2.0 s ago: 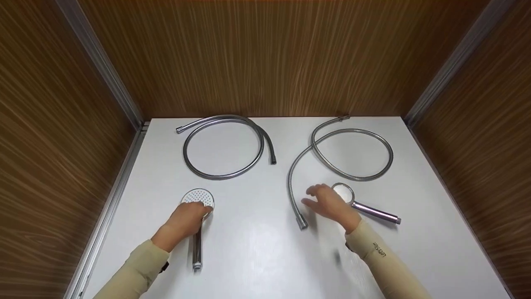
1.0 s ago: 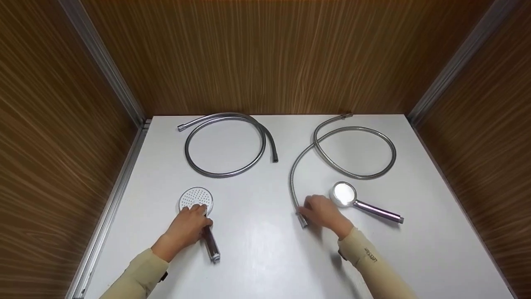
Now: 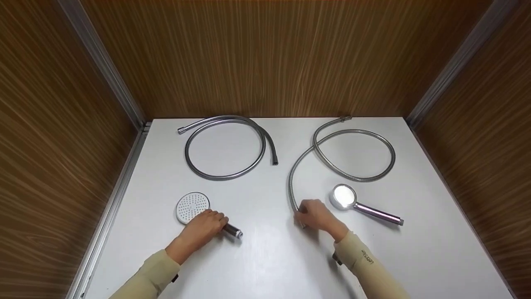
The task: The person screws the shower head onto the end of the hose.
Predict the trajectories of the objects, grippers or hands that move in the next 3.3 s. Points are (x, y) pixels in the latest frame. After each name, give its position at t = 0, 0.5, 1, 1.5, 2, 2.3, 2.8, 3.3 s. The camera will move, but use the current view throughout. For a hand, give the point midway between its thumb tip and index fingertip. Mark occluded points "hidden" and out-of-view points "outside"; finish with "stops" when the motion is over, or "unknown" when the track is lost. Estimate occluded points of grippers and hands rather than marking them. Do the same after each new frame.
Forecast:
large chrome shower head: (202, 213) (207, 216) (214, 215) (223, 215) (234, 224) (241, 227) (247, 230) (253, 231)
left hand: (226, 221) (238, 220) (246, 211) (251, 200) (260, 201) (266, 202) (268, 201) (271, 199)
right hand: (302, 213) (300, 211) (293, 206) (287, 202) (283, 194) (284, 184) (284, 174) (287, 165)

